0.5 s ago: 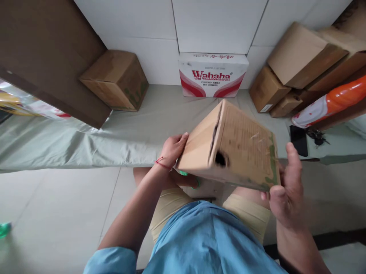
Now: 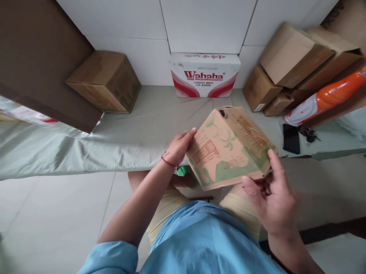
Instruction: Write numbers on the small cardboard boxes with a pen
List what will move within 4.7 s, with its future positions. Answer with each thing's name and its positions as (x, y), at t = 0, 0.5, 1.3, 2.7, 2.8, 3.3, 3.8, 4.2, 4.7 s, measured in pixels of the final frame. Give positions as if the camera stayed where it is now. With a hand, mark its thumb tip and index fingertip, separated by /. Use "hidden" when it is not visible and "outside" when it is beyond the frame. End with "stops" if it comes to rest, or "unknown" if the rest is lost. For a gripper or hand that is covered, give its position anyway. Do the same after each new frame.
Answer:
small brown coconut-print cardboard box: (230, 148) (219, 143) (209, 136) (209, 140) stops
black and white pen: (245, 129) (245, 129) (239, 132) (182, 72) (182, 72) (177, 72) (177, 69) (175, 64) (176, 64)
left hand: (198, 127)/(197, 139) (239, 187)/(233, 157) (231, 171)/(221, 146) (231, 165)/(217, 153) stops
right hand: (243, 180)/(269, 151) (220, 202)/(230, 158) (244, 127)/(244, 130) (178, 97)/(187, 103) (177, 97)/(186, 104) (174, 98)/(185, 104) (175, 95)/(190, 100) (184, 93)/(194, 98) (187, 91)/(195, 97)

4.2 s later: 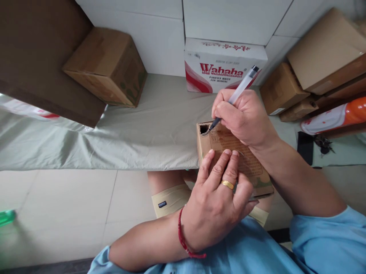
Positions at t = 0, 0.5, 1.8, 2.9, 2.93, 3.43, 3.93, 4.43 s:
black and white pen: (233, 99) (234, 97) (228, 100) (242, 94) (246, 92) (278, 137) (273, 140) (275, 139)
left hand: (260, 198)/(243, 177) (260, 199)/(243, 178) (262, 201)/(243, 177) (261, 200)/(243, 177) (260, 200)/(242, 177) (249, 197)/(242, 177) (234, 195)/(239, 179) (237, 194)/(241, 183)
right hand: (212, 107)/(227, 118) (215, 104)/(227, 116) (203, 106)/(213, 117) (218, 98)/(224, 112) (220, 96)/(225, 111) (262, 130)/(260, 126) (264, 143)/(270, 131) (292, 148)/(305, 151)

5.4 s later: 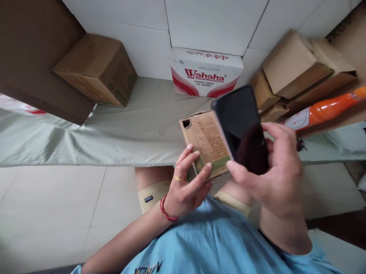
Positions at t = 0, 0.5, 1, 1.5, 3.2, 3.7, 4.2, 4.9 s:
small brown coconut-print cardboard box: (206, 145) (210, 145) (213, 145) (214, 144) (169, 141) (168, 142) (212, 156) (256, 108)
black smartphone: (241, 131) (204, 146) (275, 131) (262, 144) (272, 146) stops
right hand: (229, 161)/(255, 126) (195, 166)/(219, 132) (257, 140)/(278, 131) (253, 148)/(268, 148) (208, 154)/(212, 135) (207, 156)/(209, 144) (243, 182)/(237, 154) (263, 134)/(283, 121)

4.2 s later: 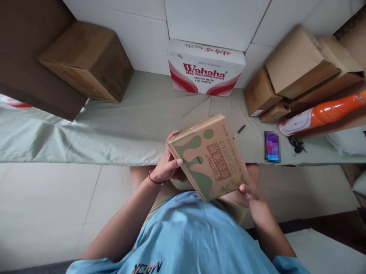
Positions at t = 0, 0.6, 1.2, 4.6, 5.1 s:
small brown coconut-print cardboard box: (210, 158) (257, 108) (255, 96) (257, 99) (257, 99)
coconut-print cardboard box marked 2422: (89, 61) (89, 61) (89, 61) (209, 154) (211, 155)
left hand: (183, 160)/(180, 132) (181, 149)/(180, 142) (183, 150)/(185, 144) (162, 141)/(175, 144) (165, 146)/(176, 146)
right hand: (241, 185)/(236, 155) (264, 136)/(285, 123) (245, 113)/(262, 100) (243, 171)/(238, 164) (241, 173)/(241, 164)

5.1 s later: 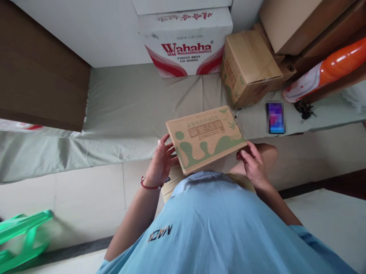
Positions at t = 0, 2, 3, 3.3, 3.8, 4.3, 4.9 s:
coconut-print cardboard box marked 2422: (206, 139) (213, 134) (201, 127) (190, 128) (208, 117) (215, 122) (201, 129)
left hand: (161, 139)/(173, 136) (189, 163)/(183, 131) (173, 155)/(158, 138) (171, 152)/(156, 141) (176, 150)/(169, 136) (176, 154)/(170, 144) (177, 154)/(169, 142)

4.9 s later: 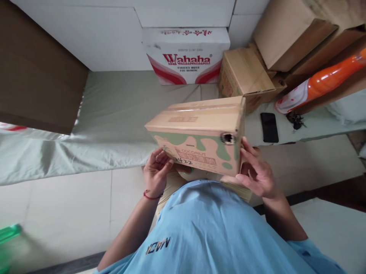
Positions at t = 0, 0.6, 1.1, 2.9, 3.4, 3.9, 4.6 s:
coconut-print cardboard box marked 2422: (198, 135) (204, 142) (200, 136) (221, 147) (209, 143) (201, 145) (189, 147)
black and white pen: hidden hidden hidden (267, 146) (257, 131) (236, 126) (245, 124)
left hand: (174, 160)/(165, 148) (173, 152)/(176, 147) (195, 181)/(189, 148) (238, 170)/(241, 163) unknown
right hand: (237, 175)/(242, 151) (213, 181)/(200, 161) (206, 178)/(189, 166) (265, 146)/(265, 151) (254, 136)/(251, 143) (240, 130)/(240, 127) (250, 129)/(248, 126)

